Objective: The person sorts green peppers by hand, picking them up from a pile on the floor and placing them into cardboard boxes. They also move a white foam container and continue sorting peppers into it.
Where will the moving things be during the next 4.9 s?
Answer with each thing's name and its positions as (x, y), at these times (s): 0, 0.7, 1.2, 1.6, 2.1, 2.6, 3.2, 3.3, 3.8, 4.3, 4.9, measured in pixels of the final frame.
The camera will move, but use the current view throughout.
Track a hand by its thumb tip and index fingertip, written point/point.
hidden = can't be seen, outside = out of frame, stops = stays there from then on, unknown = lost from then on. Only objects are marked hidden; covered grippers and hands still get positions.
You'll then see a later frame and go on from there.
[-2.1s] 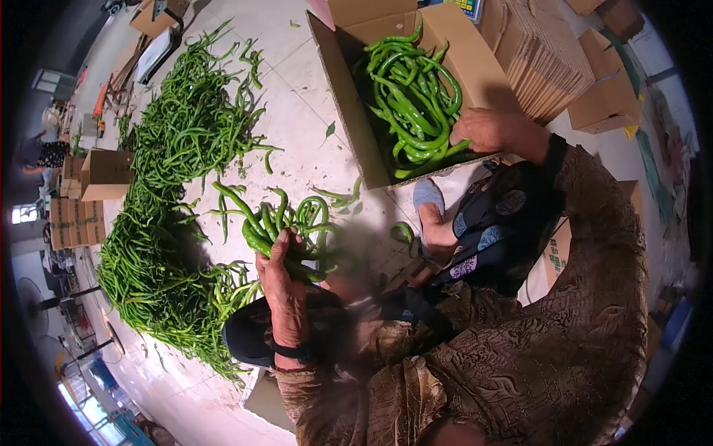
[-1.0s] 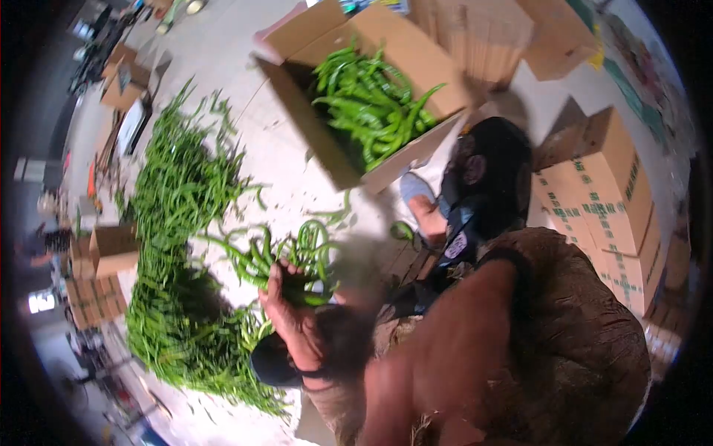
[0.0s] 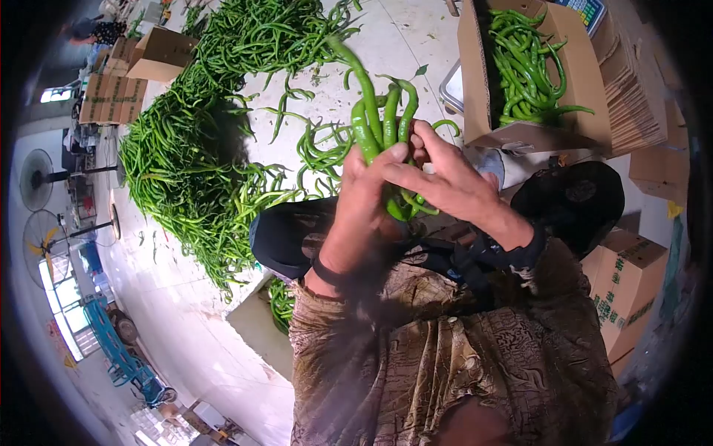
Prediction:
bunch of green peppers: (382, 132) (399, 121) (408, 116) (409, 117) (500, 104) (497, 131) (497, 174) (494, 174) (481, 161) (477, 153) (604, 129)
straight green pepper: hidden (439, 89) (434, 76) (407, 93) (214, 215) hidden hidden hidden hidden hidden hidden
left hand: (398, 146)/(404, 132) (428, 167)/(416, 129) (416, 156)/(408, 141) (406, 158)/(396, 147) (234, 266)/(226, 261) (269, 309)/(266, 306) (445, 222)/(443, 194) (448, 221)/(447, 198) (432, 203)/(434, 186) (400, 170)/(399, 146) (529, 93)/(503, 71)
right hand: (387, 174)/(395, 146) (388, 151)/(391, 121) (405, 140)/(400, 119) (417, 129)/(416, 103) (507, 89)/(469, 67) (522, 121)/(473, 87) (520, 149)/(465, 112) (515, 144)/(462, 110) (492, 143)/(456, 111) (485, 157)/(463, 100) (653, 118)/(591, 64)

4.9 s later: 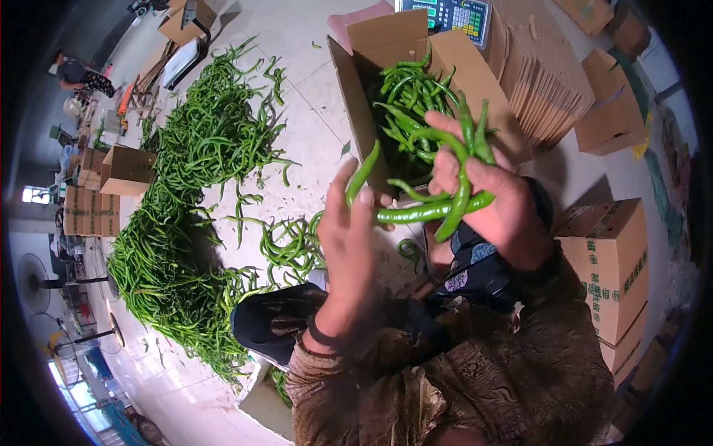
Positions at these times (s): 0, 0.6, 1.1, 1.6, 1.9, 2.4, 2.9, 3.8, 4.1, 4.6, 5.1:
bunch of green peppers: (457, 178) (472, 60) (454, 63) (439, 67) (431, 69) (437, 75) (419, 63) (399, 95) (395, 90) (395, 89) (391, 99)
left hand: (368, 187)/(357, 167) (364, 48)/(364, 39) unknown
right hand: (495, 144)/(432, 116) outside unknown

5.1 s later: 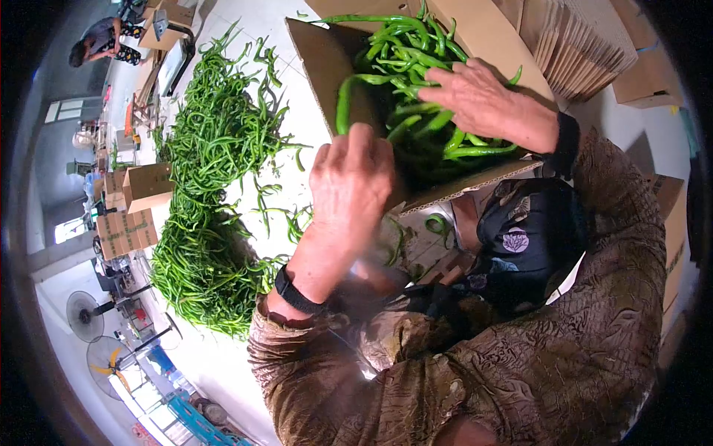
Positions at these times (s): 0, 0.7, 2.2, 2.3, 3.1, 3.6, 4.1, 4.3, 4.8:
bunch of green peppers: (368, 95) (396, 96) (416, 102) (416, 102) hidden hidden hidden hidden hidden
left hand: (371, 163)/(370, 154) (379, 160)/(386, 150) (380, 164)/(393, 152) (390, 178)/(403, 168) (390, 121)/(382, 90) (394, 113)/(394, 90) (382, 149)/(389, 118) (304, 208)/(308, 173) (229, 268)/(227, 255)
right hand: (457, 107)/(428, 94) (445, 115)/(429, 90) (428, 65)/(382, 71) (437, 72)/(390, 75) (452, 94)/(437, 84) (449, 101)/(445, 94) (461, 71)/(441, 72) (452, 50)/(434, 56) (380, 3)/outside

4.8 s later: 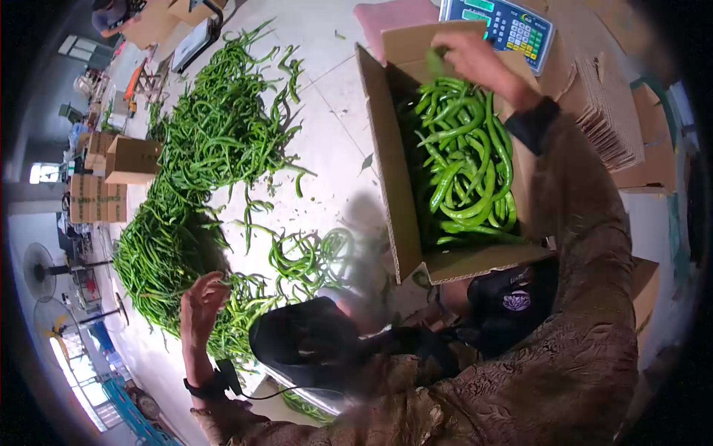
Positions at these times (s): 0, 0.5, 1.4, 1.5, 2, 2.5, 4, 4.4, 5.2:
bunch of long green peppers: (301, 256) (301, 256) (288, 257) (287, 254) (266, 254) (255, 274) (278, 255) (281, 262) (244, 277)
bunch of curved green peppers: hidden (338, 256) (370, 233) (369, 234) (382, 229) (354, 242) (332, 221) (343, 233) (311, 228)
left hand: (223, 290)/(221, 274) (292, 315)/(290, 307) (277, 265)/(266, 265) (279, 263)/(265, 266) (257, 257)/(259, 256) (240, 277)/(237, 272) (271, 257)/(269, 254) (270, 261)/(268, 259) (221, 289)/(219, 284)
right hand: (448, 61)/(435, 51) (440, 142)/(406, 129) (393, 231)/(382, 226) (391, 233)/(381, 229) (378, 231)/(384, 226) (361, 247)/(356, 233) (323, 222)/(323, 219) (343, 232)/(348, 225) (312, 222)/(309, 210)

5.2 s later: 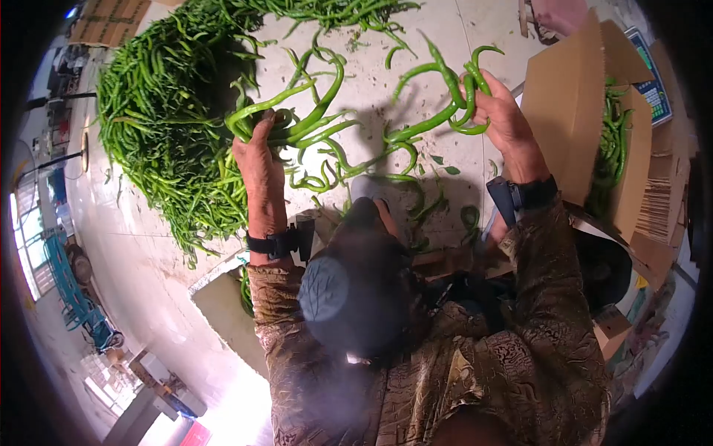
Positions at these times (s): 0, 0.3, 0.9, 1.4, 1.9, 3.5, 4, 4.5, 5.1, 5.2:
bunch of long green peppers: (287, 123) (239, 140) (237, 215) (256, 225) (246, 243) (509, 214) (510, 329) (490, 250) (490, 237) (499, 239)
bunch of curved green peppers: (455, 98) (421, 96) (225, 395) (218, 371) (234, 390) hidden hidden hidden hidden hidden
handful of thick green peppers: hidden hidden hidden hidden hidden hidden (500, 300) (506, 233) (502, 197) (510, 196)
left hand: (269, 117)/(265, 110) (218, 146)/(214, 137) (221, 223)/(216, 212) (249, 233)/(245, 225) (240, 247)/(238, 240) (495, 197)/(486, 140) (508, 311)/(533, 277) (519, 220)/(518, 196) (524, 211)/(521, 183) (533, 221)/(528, 179)
right hand: (467, 92)/(460, 78) (464, 85)/(425, 37) (237, 403)/(219, 390) (235, 385)/(216, 365) (247, 380)/(220, 385) (645, 121)/(641, 107) (594, 208)/(551, 185) (590, 243)/(564, 193) (537, 249)/(547, 218) (550, 259)/(551, 221)

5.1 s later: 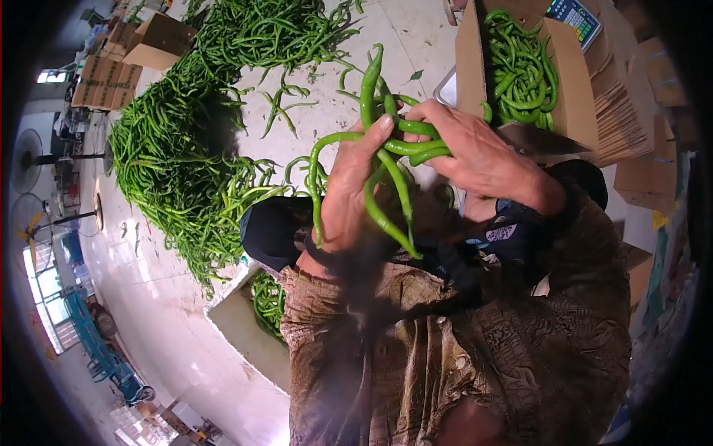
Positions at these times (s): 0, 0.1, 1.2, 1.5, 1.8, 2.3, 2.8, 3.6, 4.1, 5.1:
bunch of long green peppers: (381, 151) (383, 146) (365, 165) (382, 151) (380, 140) (387, 157) (377, 166) (396, 149) (453, 138) (480, 153)
handful of thick green peppers: (423, 143) (427, 138) (525, 49) (565, 34) (516, 54) stops
hooked green pepper: hidden hidden (370, 108) (389, 101) (385, 100) (395, 91) (481, 61) hidden hidden hidden
left hand: (391, 119)/(399, 109) (394, 119)/(401, 104) (394, 135)/(396, 120) (411, 134)/(411, 121) (412, 129)/(409, 116) (406, 136)/(422, 128) (389, 126)/(412, 115) (399, 125)/(417, 117) (395, 120)/(392, 94) (445, 154)/(478, 127)
right hand: (436, 153)/(420, 120) (447, 153)/(415, 116) (552, 32)/(514, 16) (584, 19)/(552, 6) (539, 31)/(532, 30) (478, 125)/(456, 103) (473, 75)/(462, 78) (405, 166)/(400, 144) (458, 155)/(430, 129) (472, 133)/(451, 138)

